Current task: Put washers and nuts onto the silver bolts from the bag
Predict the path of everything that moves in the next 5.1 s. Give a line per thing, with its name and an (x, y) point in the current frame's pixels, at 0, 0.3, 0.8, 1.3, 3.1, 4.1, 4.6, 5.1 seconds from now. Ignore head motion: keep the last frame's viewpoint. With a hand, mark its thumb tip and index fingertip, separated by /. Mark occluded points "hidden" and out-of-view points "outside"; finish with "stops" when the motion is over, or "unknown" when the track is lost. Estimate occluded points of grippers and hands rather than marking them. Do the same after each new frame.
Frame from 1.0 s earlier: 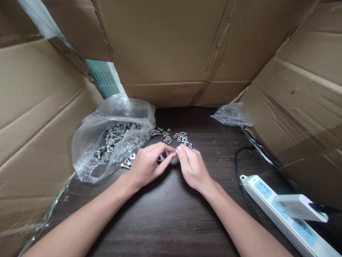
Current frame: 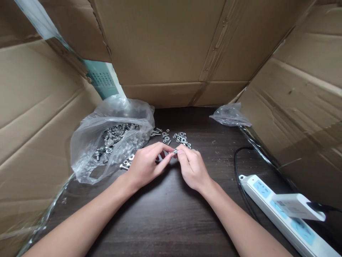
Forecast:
right hand: (178, 150)/(177, 160) (179, 150)/(179, 161) (178, 150)/(185, 163) (179, 150)/(179, 160) (160, 186)/(162, 185) (177, 147)/(180, 160) stops

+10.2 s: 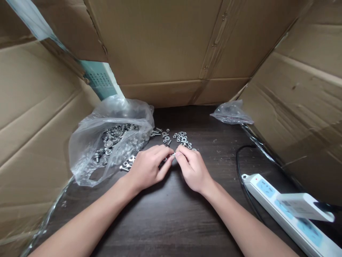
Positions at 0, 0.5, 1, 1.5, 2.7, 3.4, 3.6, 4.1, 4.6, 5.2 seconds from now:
right hand: (176, 151)/(182, 163) (177, 151)/(178, 160) (176, 149)/(179, 161) (174, 148)/(179, 163) (176, 152)/(180, 162) (176, 148)/(181, 162) (175, 154)/(175, 151) (179, 156)/(179, 147) (177, 160)/(178, 143) (177, 155)/(175, 148)

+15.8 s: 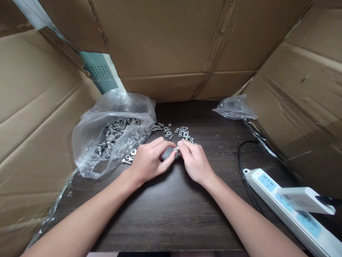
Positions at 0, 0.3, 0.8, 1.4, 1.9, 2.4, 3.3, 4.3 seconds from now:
right hand: (179, 141)/(184, 155) (179, 145)/(182, 155) (178, 142)/(183, 156) (178, 146)/(180, 154) (176, 149)/(176, 152) (177, 143)/(183, 157) (177, 143)/(182, 155) (178, 146)/(180, 153)

